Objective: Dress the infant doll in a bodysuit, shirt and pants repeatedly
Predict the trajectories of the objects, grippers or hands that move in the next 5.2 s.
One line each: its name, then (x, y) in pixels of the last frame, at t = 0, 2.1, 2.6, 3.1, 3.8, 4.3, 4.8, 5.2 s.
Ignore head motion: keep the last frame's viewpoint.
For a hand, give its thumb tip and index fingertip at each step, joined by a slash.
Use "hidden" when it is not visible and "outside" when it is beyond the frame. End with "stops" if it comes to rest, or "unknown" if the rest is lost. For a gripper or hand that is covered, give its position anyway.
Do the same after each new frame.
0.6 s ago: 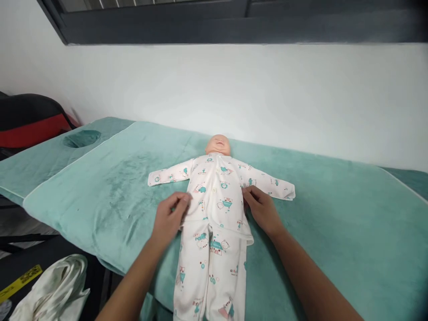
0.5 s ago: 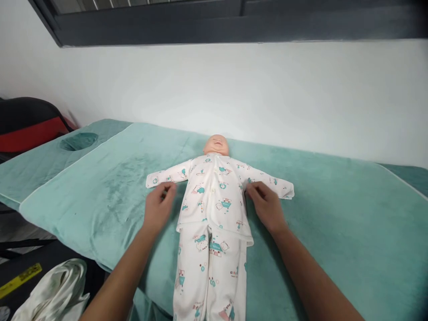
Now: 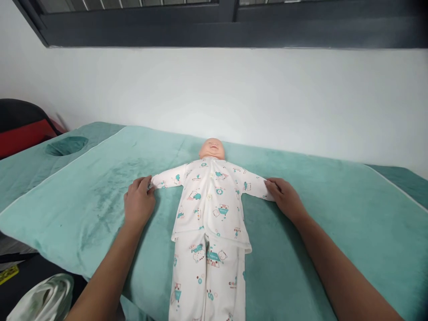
teal-print baby shirt: (211, 196) (208, 184) (208, 184) (208, 184) (208, 184) (214, 179) (209, 186) (209, 188)
cream olive-print baby garment: (45, 301) hidden hidden (148, 253) (377, 263) (324, 258) (323, 236) (323, 236)
white baby garment with snaps: (53, 308) hidden hidden outside (348, 271) (306, 254) (293, 241) (293, 241)
right hand: (268, 182)/(264, 183) (237, 209)/(247, 226) (235, 211)/(247, 226) (198, 307)/(229, 206) (380, 237)/(399, 203) (298, 202)/(295, 190) (211, 155)/(215, 162) (212, 155)/(217, 163)

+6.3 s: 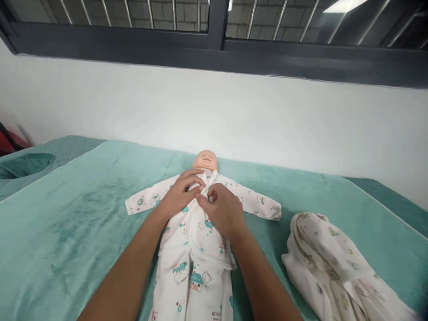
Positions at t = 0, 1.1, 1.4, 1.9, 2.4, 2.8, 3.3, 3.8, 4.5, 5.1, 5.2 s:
teal-print baby shirt: (197, 216) (200, 211) (201, 211) (186, 215) (191, 216) (189, 216) (220, 209) (241, 230) (235, 227) (224, 198) (227, 195)
left hand: (202, 186)/(205, 190) (202, 187)/(208, 190) (204, 199)/(207, 197) (202, 201)/(200, 205) (203, 199)/(199, 205) (203, 202)/(202, 207) (178, 176)/(182, 175) (139, 178)/(138, 178) (164, 184)/(164, 178) (164, 177)/(167, 182) (164, 178)/(166, 183)
right hand: (201, 194)/(211, 201) (210, 191)/(213, 197) (219, 191)/(226, 200) (197, 216)/(209, 220) (210, 213)/(216, 219) (208, 204)/(207, 212) (231, 193)/(235, 203) (285, 216)/(283, 221) (273, 210)/(274, 205) (182, 183)/(180, 180) (181, 183)/(180, 180)

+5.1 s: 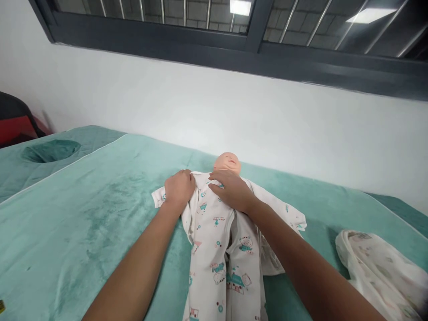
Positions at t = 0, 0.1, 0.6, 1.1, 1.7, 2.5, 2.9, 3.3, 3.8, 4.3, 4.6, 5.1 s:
infant doll: (221, 212) (223, 211) (219, 211) (220, 211) (234, 215) (230, 217) (230, 217) (231, 217) (223, 202) (225, 206) (222, 207) (226, 212)
teal-print baby shirt: (264, 203) (268, 201) (275, 205) (277, 208) (198, 222) (193, 219) (297, 258) (303, 252) (305, 246) (305, 243) (294, 236) (298, 249)
left hand: (191, 175)/(191, 179) (190, 175)/(190, 180) (191, 177)/(190, 182) (191, 178)/(190, 182) (182, 179)/(183, 182) (181, 193)/(182, 182) (177, 198)/(176, 183) (263, 199)/(256, 194) (261, 203)/(259, 196) (253, 189)/(254, 179) (243, 185)/(246, 174) (261, 201)/(258, 194)
right hand: (211, 183)/(208, 179) (211, 183)/(208, 179) (199, 188)/(196, 187) (198, 188)/(197, 189) (208, 180)/(208, 181) (208, 181)/(203, 178) (261, 204)/(256, 190) (274, 203)/(267, 190) (273, 197)/(269, 190) (285, 200)/(279, 192) (288, 200)/(284, 192) (298, 192)/(296, 189)

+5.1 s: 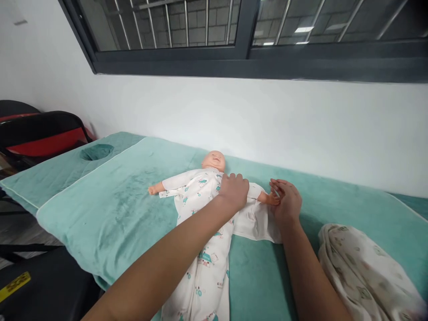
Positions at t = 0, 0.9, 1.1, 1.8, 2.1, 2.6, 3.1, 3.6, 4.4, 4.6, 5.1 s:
infant doll: (205, 196) (180, 217) stops
teal-print baby pants: (207, 263) (186, 267) (184, 270) (185, 282) (183, 290) (190, 266) (191, 274) (196, 264) (198, 280) (200, 303) outside
left hand: (242, 191)/(243, 187) (200, 191)/(195, 198) (197, 195)/(192, 204) (187, 225)/(184, 228) (187, 227)/(181, 228) (178, 228)/(178, 230) (183, 244)/(180, 244) (183, 251)/(186, 238) (176, 304)/(191, 267) (162, 311)/(192, 274) (160, 296)/(178, 285)
right hand: (281, 186)/(280, 183) (224, 192)/(227, 198) (229, 196)/(230, 203) (221, 233)/(234, 241) (225, 230)/(231, 240) (229, 236)/(229, 240) (214, 259)/(213, 253) (222, 254)/(219, 244) (203, 302)/(216, 280) (211, 313)/(217, 300) (226, 316)/(214, 305)

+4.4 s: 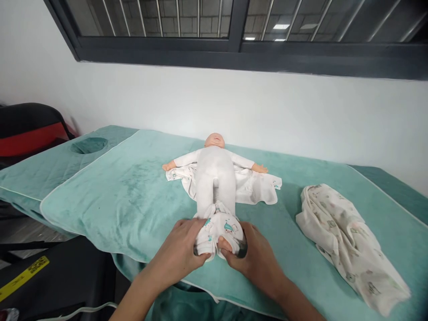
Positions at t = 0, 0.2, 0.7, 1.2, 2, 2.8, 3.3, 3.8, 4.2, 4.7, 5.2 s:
infant doll: (215, 168) (215, 168) (215, 168) (215, 168) (215, 168) (215, 166) (215, 161) (167, 139) (159, 145) (158, 150) (158, 150)
teal-print baby shirt: (249, 185) (249, 185) (249, 185) (249, 185) (249, 185) (249, 185) (249, 185) (249, 185) (249, 185) (226, 172) hidden
teal-print baby pants: (218, 232) (222, 246) (230, 239) (233, 238) (193, 188) (176, 209) (176, 209) (176, 209) (176, 209) (180, 217) (233, 193)
left hand: (203, 251)/(211, 224) (193, 256)/(213, 228) (203, 227)/(213, 221) (217, 202)/(205, 210) (187, 193)/(183, 183) (204, 183)/(200, 178) (213, 165)/(215, 167) (152, 141)/(157, 143) (142, 148)/(143, 153) (179, 201)/(182, 188) (216, 169)/(218, 166)
right hand: (224, 245)/(231, 231) (231, 250)/(234, 242) (256, 220)/(241, 228) (253, 172)/(254, 188) (209, 144)/(212, 148) (210, 155)/(218, 147) (213, 140)/(215, 146) (176, 123)/(190, 125) (176, 135)/(182, 135) (228, 170)/(230, 169) (249, 169)/(255, 169)

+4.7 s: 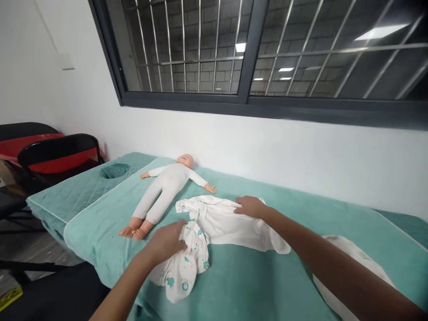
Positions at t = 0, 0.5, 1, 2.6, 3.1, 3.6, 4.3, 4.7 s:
teal-print baby shirt: (231, 223) (277, 259) (235, 271) hidden hidden hidden outside outside
teal-print baby pants: (184, 259) (238, 246) (218, 258) hidden hidden hidden outside outside
cream olive-print baby garment: (351, 267) (351, 267) (351, 267) (359, 292) outside outside outside outside
white baby garment with snaps: (331, 290) (331, 290) (331, 290) (333, 292) (353, 296) outside (259, 268) outside
left hand: (185, 241)/(189, 227) (222, 216)/(224, 214) (216, 226)/(214, 206) unknown
right hand: (235, 209)/(238, 207) (252, 224)/(259, 222) (216, 244)/(216, 207) (343, 302)/(337, 284) (363, 290)/(372, 305) (372, 316)/outside (323, 258)/(311, 241) (268, 282)/(270, 278)

